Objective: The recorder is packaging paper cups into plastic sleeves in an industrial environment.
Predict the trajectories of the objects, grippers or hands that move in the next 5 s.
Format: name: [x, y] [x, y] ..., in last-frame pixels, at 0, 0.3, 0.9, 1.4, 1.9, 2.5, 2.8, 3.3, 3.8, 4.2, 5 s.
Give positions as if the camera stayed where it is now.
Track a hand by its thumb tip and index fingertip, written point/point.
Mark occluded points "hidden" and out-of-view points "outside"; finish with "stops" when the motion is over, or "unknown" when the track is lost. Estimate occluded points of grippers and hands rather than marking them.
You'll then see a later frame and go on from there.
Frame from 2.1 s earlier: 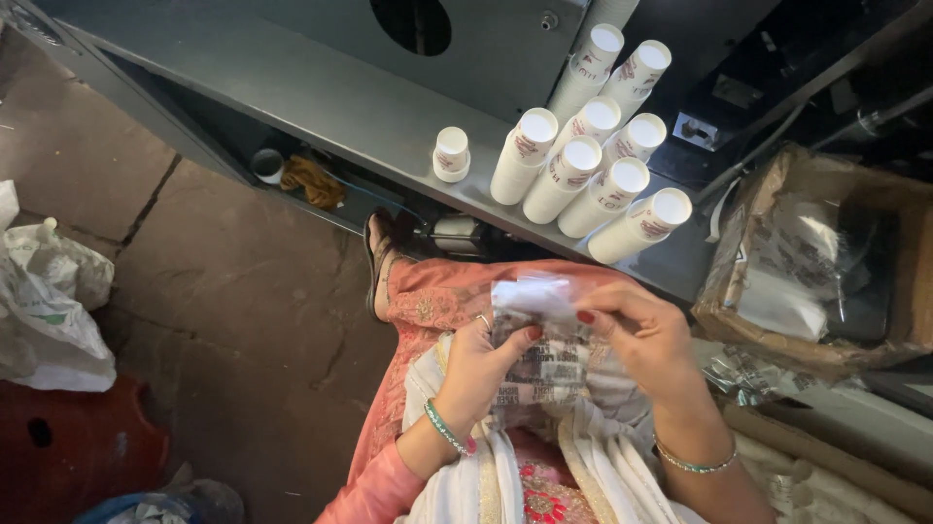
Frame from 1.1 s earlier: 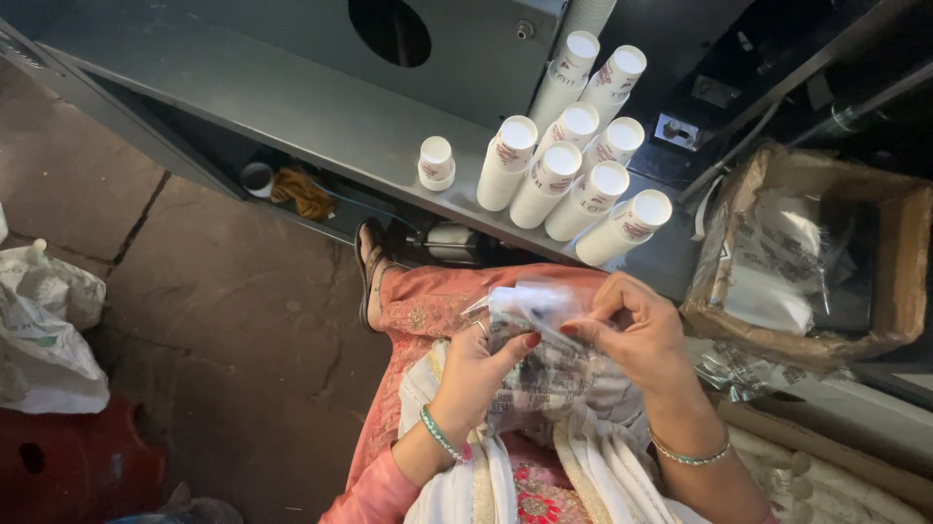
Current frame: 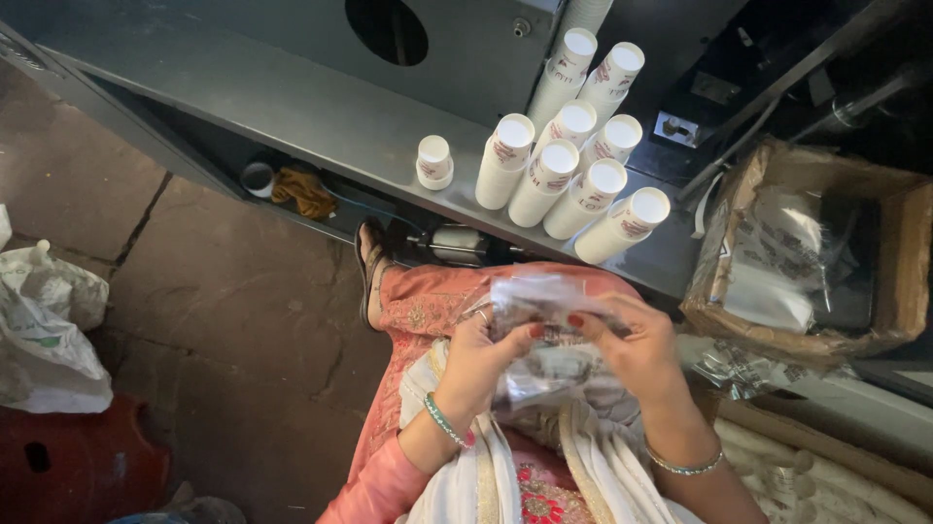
bundle of printed clear plastic sleeves: [539, 344] [539, 344] [536, 351] [535, 352] [535, 347] [420, 258] [413, 262] [410, 267] [420, 272] [424, 269] [505, 304]
left hand: [530, 326]/[531, 312] [532, 326]/[531, 317] [539, 335]/[538, 324] [543, 338]/[541, 330] [538, 328]/[540, 317] [380, 231]/[371, 215] [359, 230]/[348, 217] [354, 235]/[341, 220] [368, 237]/[355, 225] [375, 241]/[365, 224] [495, 308]/[495, 291]
right hand: [575, 322]/[576, 305] [606, 305]/[614, 294] [562, 337]/[553, 319] [553, 326]/[555, 322] [562, 320]/[564, 324] [521, 354]/[513, 358] [519, 355]/[521, 358] [520, 355]/[517, 359] [527, 360]/[522, 364] [520, 362]/[532, 366] [542, 302]/[551, 264]

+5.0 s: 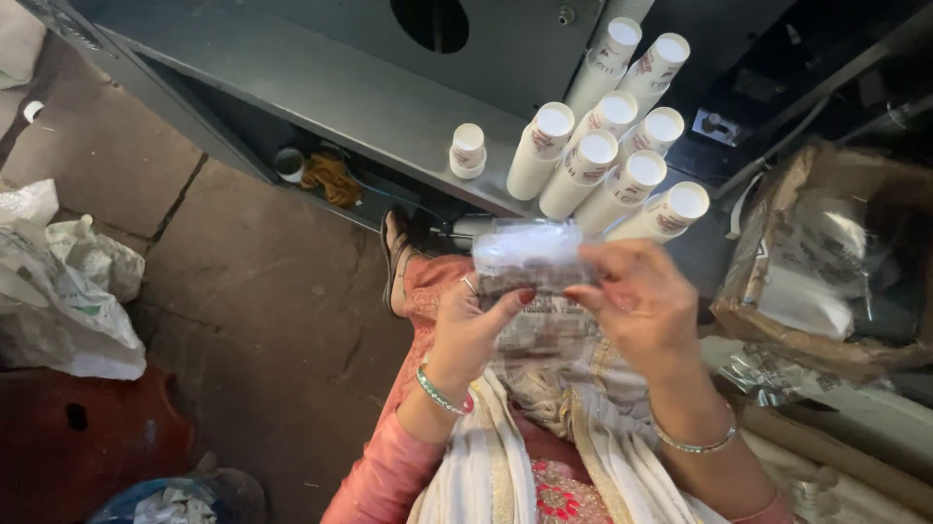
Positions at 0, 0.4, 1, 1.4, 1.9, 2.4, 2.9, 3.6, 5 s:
bundle of printed clear plastic sleeves: [536, 291] [549, 306] [553, 325] [553, 327] [554, 324] [558, 329] [560, 334] [562, 340] [567, 346]
left hand: [525, 296]/[525, 280] [544, 309]/[546, 288] [541, 313]/[547, 306] [547, 322]/[551, 303] [551, 325]/[553, 306] [558, 328]/[559, 310] [561, 334]/[565, 315] [569, 341]/[571, 324] [563, 349]/[570, 326]
right hand: [575, 291]/[587, 252] [576, 310]/[575, 288] [569, 340]/[558, 322] [605, 312]/[596, 297] [626, 304]/[600, 296] [586, 320]/[604, 322] [585, 322]/[587, 309] [587, 317]/[583, 310] [609, 335]/[607, 320]

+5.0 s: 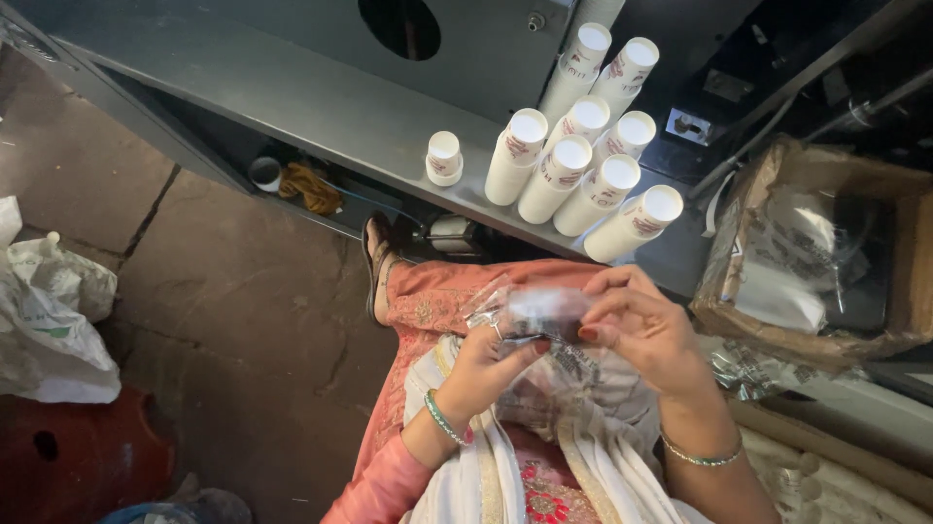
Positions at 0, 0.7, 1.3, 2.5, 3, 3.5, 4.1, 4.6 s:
bundle of printed clear plastic sleeves: [548, 346] [547, 347] [544, 332] [507, 274] [522, 291] [633, 339] [803, 331] [798, 322]
single clear plastic sleeve: hidden hidden hidden [642, 347] [594, 351] hidden hidden hidden
left hand: [544, 349]/[551, 326] [544, 355]/[556, 337] [533, 320]/[537, 300] [476, 249]/[485, 232] [495, 275]/[499, 263] [622, 297]/[635, 286] [790, 310]/[795, 303] [769, 302]/[770, 305]
right hand: [589, 333]/[587, 319] [590, 334]/[610, 329] [618, 321]/[619, 311] [702, 316]/[708, 305] [637, 350]/[637, 332] [622, 337]/[653, 300] [784, 360]/[780, 344] [839, 323]/[832, 311]

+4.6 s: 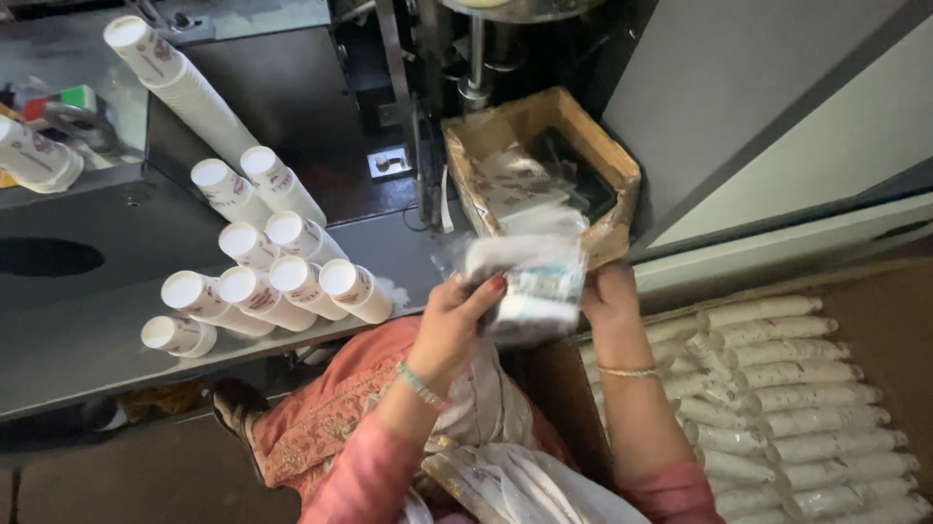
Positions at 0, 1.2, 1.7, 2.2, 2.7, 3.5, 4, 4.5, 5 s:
bundle of printed clear plastic sleeves: [531, 282] [407, 415] [402, 419] [407, 422] [416, 417] [402, 345] [385, 435] [415, 428] [410, 438]
left hand: [500, 283]/[508, 281] [389, 401]/[399, 385] [384, 400]/[392, 384] [390, 403]/[397, 381] [402, 407]/[406, 392] [351, 399]/[359, 384] [354, 409]/[366, 396] [375, 414]/[382, 393] [390, 426]/[393, 401]
right hand: [595, 239]/[587, 231] [405, 364]/[406, 354] [404, 370]/[408, 364] [406, 385]/[410, 376] [410, 376]/[428, 364] [412, 385]/[416, 378] [394, 451]/[373, 431] [439, 389]/[424, 363] [441, 373]/[441, 374]

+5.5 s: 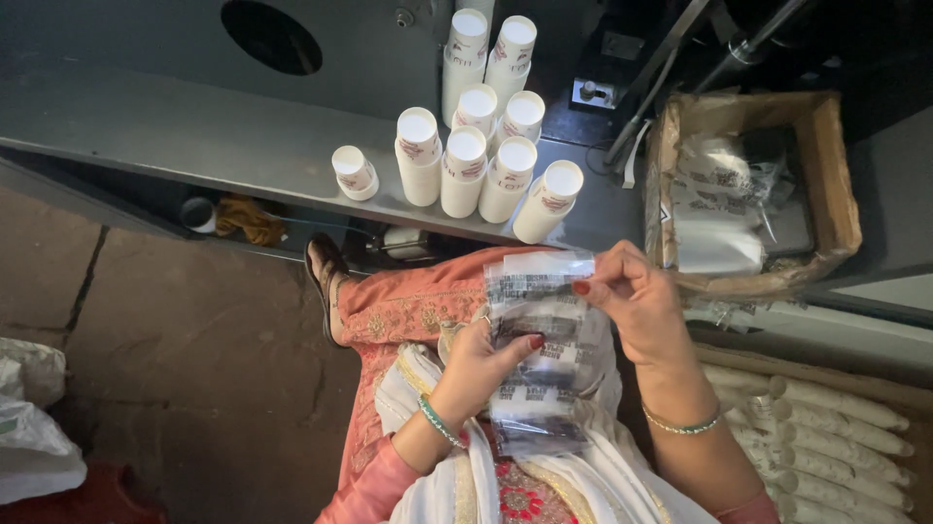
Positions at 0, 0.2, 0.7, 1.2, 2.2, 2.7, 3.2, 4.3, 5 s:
bundle of printed clear plastic sleeves: [539, 352] [539, 351] [465, 264] [439, 250] [429, 259] [551, 330] [547, 317] stops
single clear plastic sleeve: hidden hidden hidden hidden [546, 319] [773, 243] [699, 341] [568, 330] [566, 309]
left hand: [537, 342]/[539, 320] [540, 342]/[540, 323] [461, 260]/[454, 236] [413, 239]/[397, 210] [397, 260]/[385, 235] [565, 300]/[564, 280] [532, 287]/[501, 288] [567, 287]/[537, 294] [514, 246]/[513, 248]
right hand: [582, 291]/[598, 293] [580, 290]/[603, 296] [580, 322]/[578, 305] [547, 351]/[539, 354] [598, 314]/[581, 303] [819, 319]/[817, 315] [698, 324]/[686, 310] [581, 320]/[560, 303] [618, 322]/[603, 313]

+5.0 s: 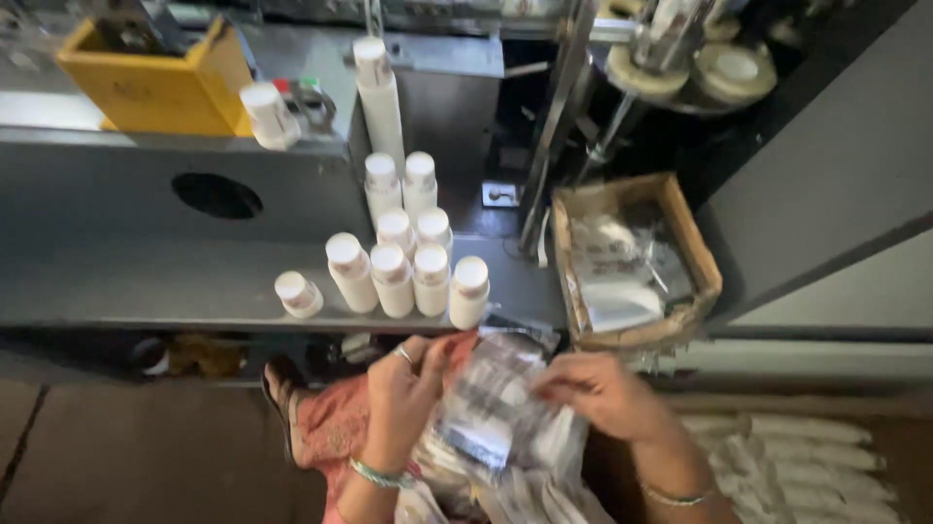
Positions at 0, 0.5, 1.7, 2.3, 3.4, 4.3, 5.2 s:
bundle of printed clear plastic sleeves: [493, 396] [493, 396] [493, 396] [497, 402] [492, 405] [496, 406] [514, 428]
single clear plastic sleeve: [503, 390] [629, 421] hidden hidden hidden hidden hidden
left hand: [444, 341]/[445, 343] [564, 368]/[558, 358] [588, 350]/[580, 341] [488, 379]/[475, 375] [477, 385]/[482, 366] [474, 388]/[481, 370] [510, 426]/[520, 414]
right hand: [549, 395]/[536, 388] [678, 410]/[669, 400] [779, 348]/[756, 342] [540, 377]/[547, 391] [562, 373]/[553, 360] [546, 373]/[563, 373] [533, 376]/[541, 377]

